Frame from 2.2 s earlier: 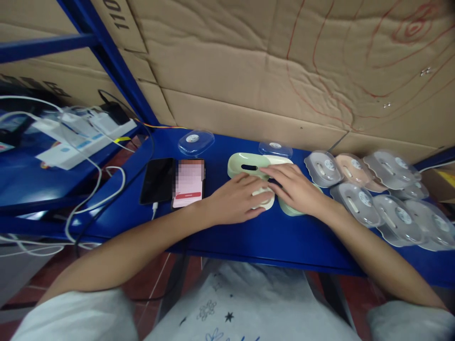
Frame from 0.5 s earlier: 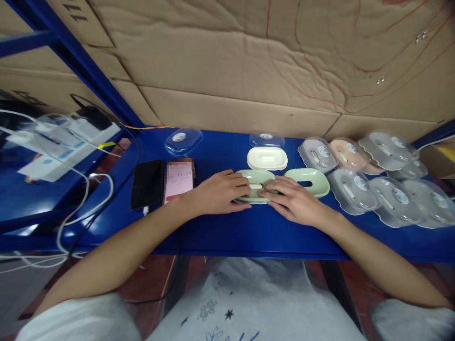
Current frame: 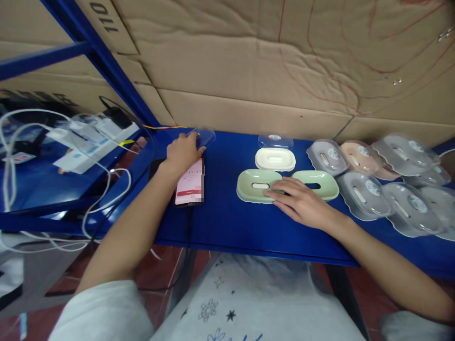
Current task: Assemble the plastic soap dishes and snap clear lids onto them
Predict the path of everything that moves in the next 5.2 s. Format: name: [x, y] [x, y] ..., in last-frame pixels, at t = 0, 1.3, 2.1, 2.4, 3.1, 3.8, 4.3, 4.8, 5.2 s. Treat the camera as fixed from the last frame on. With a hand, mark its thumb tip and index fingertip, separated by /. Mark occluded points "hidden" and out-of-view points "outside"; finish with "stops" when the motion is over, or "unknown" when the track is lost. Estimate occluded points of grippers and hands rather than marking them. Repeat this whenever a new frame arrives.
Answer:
green slotted soap tray: [259, 185] [261, 182] [258, 183] [258, 183] [259, 184] [361, 143] [362, 149] stops
clear plastic lid: [199, 138] [261, 177] [259, 176] [258, 176] [259, 177] [363, 138] [364, 145] stops
green slotted soap tray: [315, 185] [315, 185] [315, 185] [315, 185] [315, 185] [315, 185] [315, 185] [279, 189] [269, 190]
left hand: [207, 148]/[197, 138] [254, 191]/[260, 180] [253, 197]/[246, 185] [252, 195]/[246, 183] [251, 200]/[261, 174] [253, 190]/[265, 180] [253, 192]/[262, 186] [256, 202]/[273, 192] [257, 203]/[254, 195]
right hand: [276, 203]/[264, 196] [275, 196]/[272, 176] [278, 194]/[265, 180] [279, 194]/[263, 182] [271, 200]/[262, 180] [353, 156]/[376, 133] [321, 158]/[325, 143] [289, 171]/[278, 158] [292, 171]/[280, 165]

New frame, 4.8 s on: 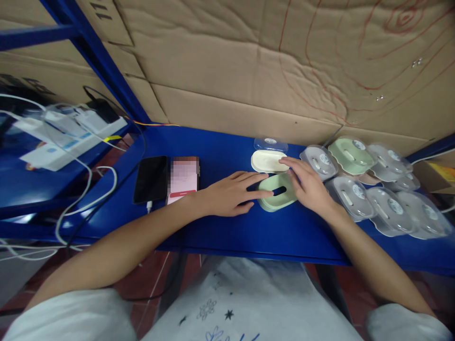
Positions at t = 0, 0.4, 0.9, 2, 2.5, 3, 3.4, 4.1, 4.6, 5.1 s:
green slotted soap tray: [279, 191] [268, 192] [268, 169] [263, 173] [247, 166] [254, 170] [257, 175] [266, 166] [323, 151] [326, 154]
cream soap dish base: [269, 161] [269, 168] [267, 184] [263, 185] [248, 177] [254, 182] [256, 186] hidden hidden hidden
clear plastic lid: [271, 144] [271, 144] [271, 144] [271, 144] [271, 144] [282, 154] [258, 168] [267, 160] [324, 148] [328, 150]
left hand: [253, 204]/[270, 194] [254, 205]/[251, 197] [252, 180]/[252, 173] [248, 186]/[252, 182] [241, 176]/[237, 170] [244, 182]/[245, 172] [248, 184]/[255, 166] [250, 182]/[253, 163] [248, 184]/[250, 176] [250, 191]/[254, 181]
right hand: [286, 174]/[275, 161] [288, 174]/[276, 168] [284, 185]/[279, 166] [276, 187]/[266, 176] [273, 172]/[277, 151] [286, 165]/[282, 152] [270, 184]/[259, 168] [274, 179]/[269, 162] [316, 155]/[325, 142] [283, 174]/[286, 151]

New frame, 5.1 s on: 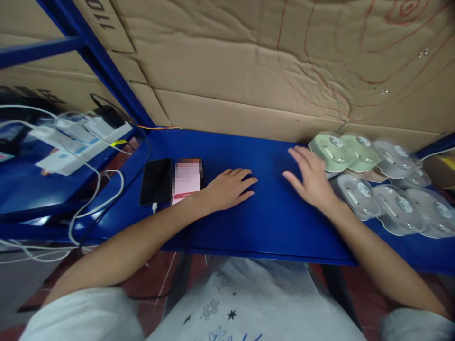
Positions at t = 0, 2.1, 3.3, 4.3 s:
green slotted soap tray: [331, 152] [331, 152] [331, 152] [257, 182]
clear plastic lid: [332, 149] [332, 149] [332, 149] [261, 168]
right hand: [285, 173]/[288, 150] [268, 196]/[262, 179] [334, 167]/[345, 142] [279, 191]/[272, 177]

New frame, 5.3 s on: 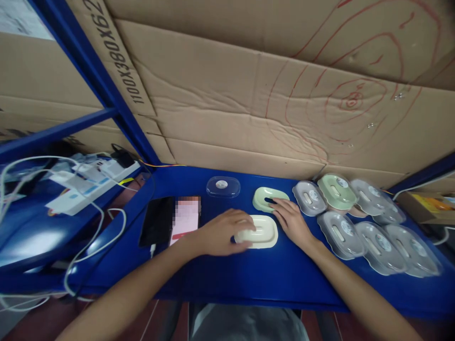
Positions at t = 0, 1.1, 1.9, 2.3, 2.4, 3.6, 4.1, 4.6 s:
green slotted soap tray: [337, 191] [337, 191] [337, 191] [337, 191] [337, 191] [337, 191] [323, 183] [241, 191]
clear plastic lid: [338, 188] [338, 188] [338, 188] [338, 188] [338, 188] [338, 188] [324, 179] [246, 181]
green slotted soap tray: [271, 199] [253, 184] stops
cream soap dish base: [257, 231] [244, 206] [233, 205] stops
gray slotted soap tray: [309, 198] [286, 198] [288, 184] stops
cream soap dish base: hidden hidden [284, 213] [266, 233] stops
gray slotted soap tray: [341, 235] [341, 235] [341, 235] [337, 232] [337, 232] [269, 201] [281, 206] [281, 206]
clear plastic lid: [343, 231] [343, 231] [343, 231] [338, 227] [337, 227] hidden [314, 204] [314, 204]
left hand: [248, 240]/[253, 230] [235, 217]/[242, 212] [241, 221]/[247, 218] [245, 232]/[261, 227] [246, 232]/[261, 227] [247, 236]/[254, 228] [251, 232]/[258, 217] [240, 200]/[228, 178]
right hand: [276, 212]/[270, 205] [287, 210]/[285, 202] [297, 228]/[293, 213] [329, 234]/[337, 219] [333, 237]/[340, 222] [289, 205]/[282, 196] [321, 191]/[329, 178] [254, 184]/[251, 171]

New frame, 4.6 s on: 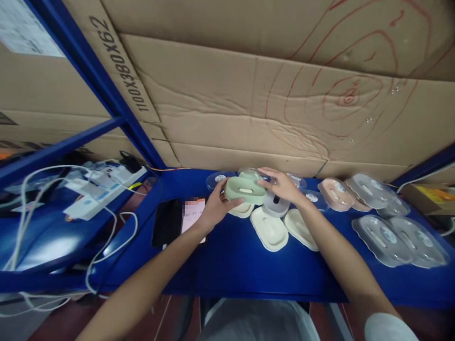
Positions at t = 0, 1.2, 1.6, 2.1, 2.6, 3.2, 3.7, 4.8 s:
green slotted soap tray: [245, 190] [261, 173] stops
cream soap dish base: hidden [244, 198] [243, 199] [246, 199] [244, 210] stops
pink slotted soap tray: [336, 195] [334, 194] [333, 192] [291, 182] [255, 191] [252, 193] [278, 189] [288, 194]
clear plastic lid: [337, 191] [336, 189] [334, 189] [293, 177] [257, 179] [294, 177] stops
cream soap dish base: hidden hidden hidden hidden hidden [250, 207] [270, 212] [249, 194]
gray slotted soap tray: [382, 241] [382, 241] [382, 241] [382, 241] [382, 241] [382, 241] [382, 241] [372, 233]
clear plastic lid: [384, 237] [384, 237] [384, 237] [384, 237] [384, 237] [384, 237] [384, 237] [373, 228]
left hand: [244, 198]/[232, 179] [245, 212]/[249, 198] [246, 213]/[251, 203] [254, 219]/[245, 183] [248, 203]/[237, 181] [248, 205]/[236, 180] [248, 211]/[253, 201] [238, 197]/[239, 194]
right hand: [257, 183]/[254, 170] [326, 183]/[327, 181] [325, 192]/[334, 184] [304, 192]/[302, 177] [271, 184]/[262, 175] [258, 207]/[248, 197] [285, 198]/[277, 193] [363, 236]/[365, 222]

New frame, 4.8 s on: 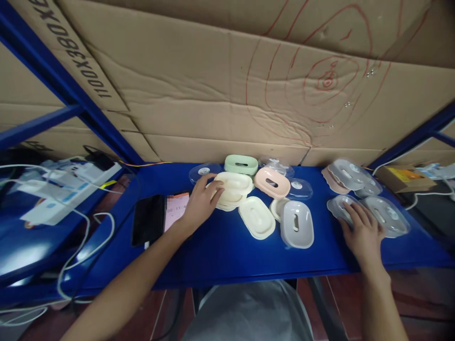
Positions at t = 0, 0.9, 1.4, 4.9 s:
gray slotted soap tray: [348, 212] [237, 191] [230, 184] [270, 160]
clear plastic lid: [349, 208] [235, 181] [246, 159] hidden
cream soap dish base: hidden hidden [233, 198] [205, 170]
gray slotted soap tray: [348, 174] [348, 174] [348, 174] [322, 176]
clear plastic lid: [350, 170] [350, 170] [350, 170] [308, 161]
left hand: [222, 189]/[224, 186] [236, 215]/[230, 176] [230, 196]/[218, 173] [208, 184]/[210, 179]
right hand: [341, 216]/[343, 203] [244, 191]/[233, 175] [242, 174]/[233, 165] [320, 156]/[314, 162]

